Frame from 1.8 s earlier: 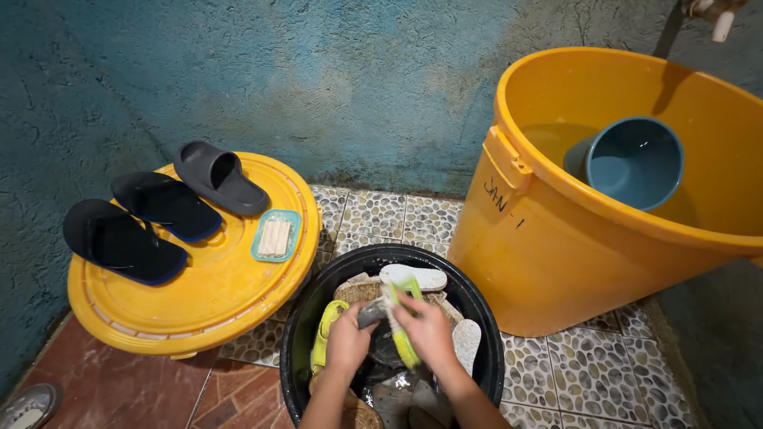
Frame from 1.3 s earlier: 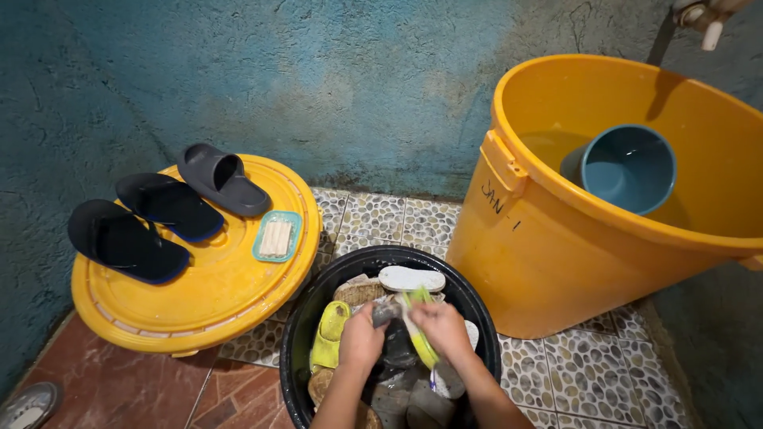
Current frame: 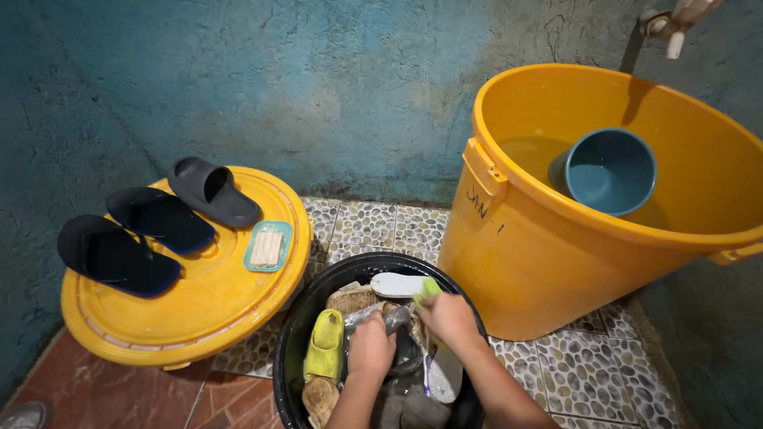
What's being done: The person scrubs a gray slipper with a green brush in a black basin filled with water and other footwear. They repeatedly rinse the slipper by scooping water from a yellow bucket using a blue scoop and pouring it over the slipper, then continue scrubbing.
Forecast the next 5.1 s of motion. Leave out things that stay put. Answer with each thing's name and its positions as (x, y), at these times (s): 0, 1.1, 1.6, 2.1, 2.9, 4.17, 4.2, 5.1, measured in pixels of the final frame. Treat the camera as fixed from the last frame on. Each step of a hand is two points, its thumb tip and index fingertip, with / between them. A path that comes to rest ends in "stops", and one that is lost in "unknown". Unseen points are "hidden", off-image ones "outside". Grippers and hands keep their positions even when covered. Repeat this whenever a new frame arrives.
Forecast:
gray slide slipper: (402, 337) (399, 337) (403, 323) (395, 327) (396, 329) (385, 347) (386, 347) (370, 365)
green scrub brush: (427, 303) (413, 307) (419, 292) (409, 293) (417, 312) (366, 354) (358, 366) (393, 316)
left hand: (393, 330)/(380, 317) (412, 348)/(403, 331) (414, 334)/(402, 323) (408, 335)/(396, 325) (404, 339)/(394, 330) (352, 394)/(338, 365) stops
right hand: (419, 307)/(421, 299) (405, 326)/(406, 310) (411, 303)/(412, 300) (404, 309)/(404, 302) (408, 312)/(411, 312) (372, 375)/(381, 364) (364, 384)/(373, 372) (391, 346)/(395, 344)

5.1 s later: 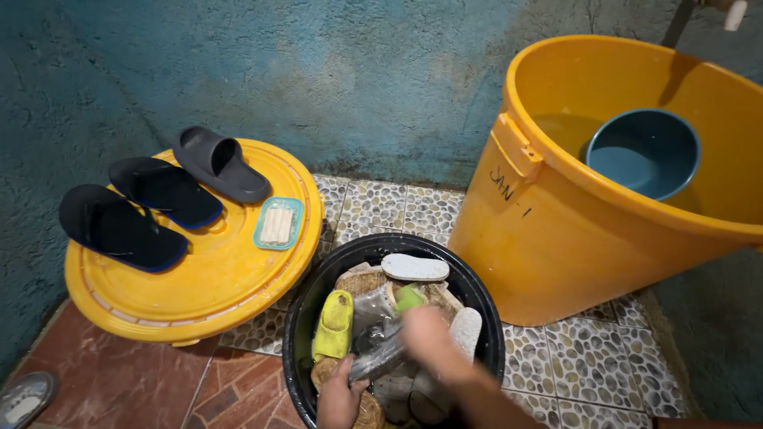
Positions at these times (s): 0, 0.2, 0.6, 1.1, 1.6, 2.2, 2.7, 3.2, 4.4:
gray slide slipper: (386, 352) (405, 337) (402, 339) (400, 335) (397, 340) (418, 329) (401, 324) (387, 315) (375, 311)
green scrub brush: (411, 303) (371, 336) (357, 350) (370, 340) (391, 331) (474, 331) (467, 293) (457, 290) (447, 285)
left hand: (365, 382)/(352, 355) (361, 382)/(352, 357) (364, 381)/(354, 368) (362, 379)/(351, 356) (367, 380)/(351, 356) (436, 352)/(422, 300) (434, 337)/(441, 306) (422, 334)/(432, 300) (416, 320)/(429, 295)
right hand: (409, 333)/(413, 332) (379, 365)/(379, 363) (370, 381)/(371, 378) (375, 377)/(379, 368) (392, 370)/(390, 352) (466, 321)/(470, 307) (459, 276)/(465, 268) (449, 276)/(455, 266) (436, 281)/(443, 273)

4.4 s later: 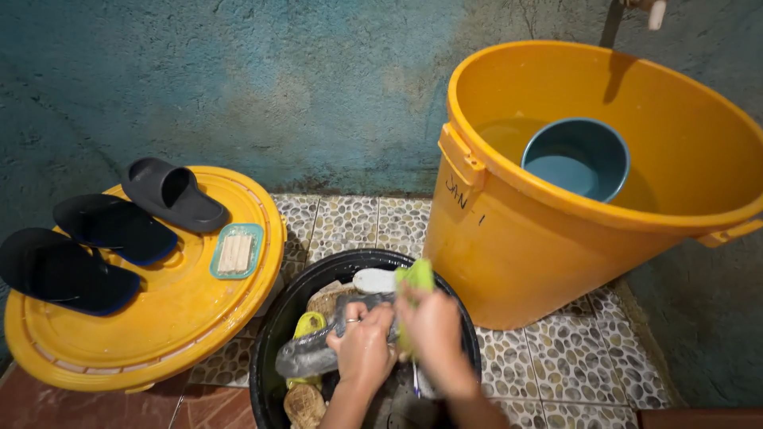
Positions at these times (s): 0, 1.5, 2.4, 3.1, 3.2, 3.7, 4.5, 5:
gray slide slipper: (339, 336) (360, 290) (377, 302) (372, 314) (375, 315) (364, 366) (371, 353) (368, 355)
green scrub brush: (411, 303) (397, 275) (412, 291) (391, 301) (375, 331) (404, 324) (391, 332) (388, 324)
left hand: (381, 342)/(393, 315) (372, 296)/(376, 290) (374, 325)/(364, 299) (363, 336)/(371, 331) (359, 344)/(370, 337) (336, 377)/(344, 374) (348, 384)/(336, 370) (343, 385)/(332, 372)
right hand: (400, 299)/(407, 291) (383, 293)/(392, 277) (402, 279)/(406, 270) (385, 324)/(387, 312) (368, 355)/(366, 337) (395, 338)/(393, 324) (382, 355)/(378, 337) (384, 352)/(384, 349)

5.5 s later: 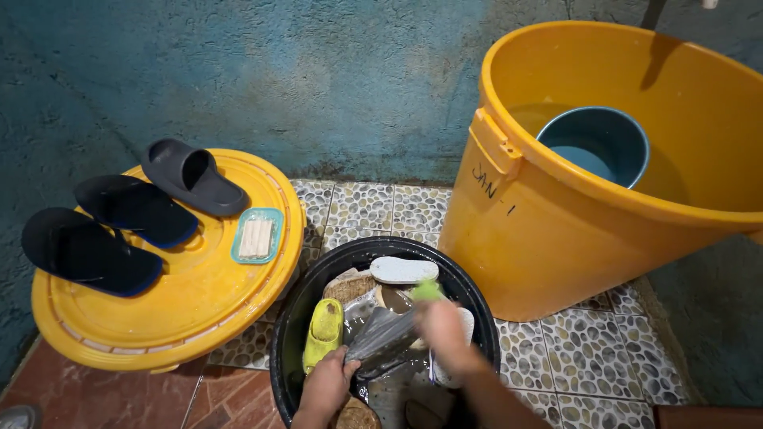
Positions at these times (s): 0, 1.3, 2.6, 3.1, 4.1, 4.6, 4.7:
gray slide slipper: (384, 335) (395, 320) (394, 318) (398, 324) (402, 332) (404, 332) (408, 328)
green scrub brush: (427, 296) (417, 323) (419, 284) (437, 309) (436, 318) (429, 325) (405, 332)
left hand: (357, 362)/(345, 350) (375, 334)/(348, 308) (389, 329)/(373, 306) (379, 336)/(366, 309) (373, 348)/(370, 327) (376, 349)/(369, 329) (375, 344)/(364, 324)
right hand: (420, 321)/(416, 315) (406, 338)/(404, 315) (407, 281)/(410, 273) (425, 302)/(429, 291) (423, 304)/(426, 293) (416, 317)/(416, 306) (398, 335)/(397, 318)

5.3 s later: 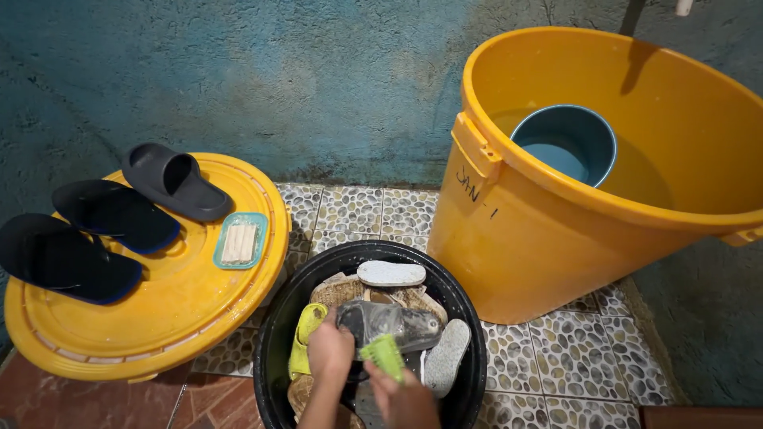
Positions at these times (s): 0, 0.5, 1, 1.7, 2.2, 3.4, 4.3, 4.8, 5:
gray slide slipper: (386, 327) (390, 325) (382, 330) (384, 330) (375, 338) (373, 342) (369, 343) stops
green scrub brush: (385, 360) (369, 341) (408, 325) (414, 321) (394, 308) (421, 336) (411, 335) (420, 334) (394, 349)
left hand: (343, 330)/(334, 303) (336, 338)/(334, 331) (338, 344)/(341, 346) (341, 345)/(338, 339) (344, 343)/(337, 320) (353, 372)/(361, 312) (346, 379)/(354, 322) (344, 375)/(352, 321) (345, 369)/(353, 321)
right hand: (373, 383)/(365, 361) (358, 351)/(360, 337) (396, 345)/(393, 324) (402, 341)/(399, 323) (383, 308)/(382, 300) (436, 347)/(433, 325) (415, 343)/(418, 337) (419, 336)/(423, 332) (383, 353)/(386, 350)

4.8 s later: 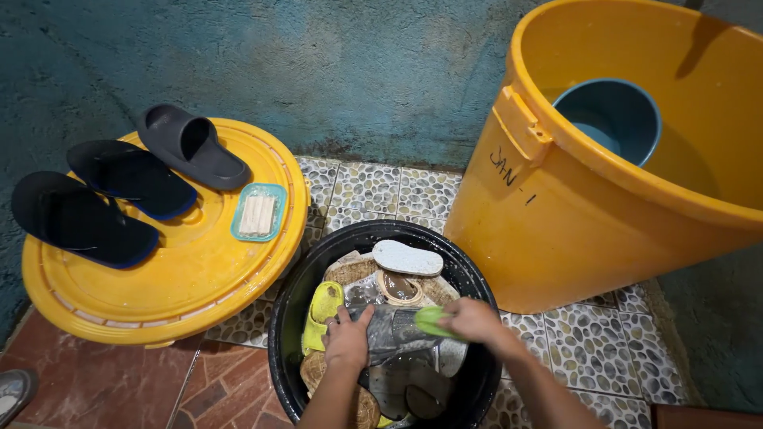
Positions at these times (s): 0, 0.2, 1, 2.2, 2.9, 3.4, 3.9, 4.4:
green scrub brush: (439, 323) (411, 337) (456, 330) (424, 326) (444, 327) (413, 330) (428, 318) (424, 337)
right hand: (439, 325)/(441, 322) (400, 340)/(402, 337) (450, 321)/(448, 319) (426, 328)/(430, 320) (441, 327)/(443, 324) (414, 338)/(416, 333) (429, 322)/(431, 318) (414, 330)/(416, 333)

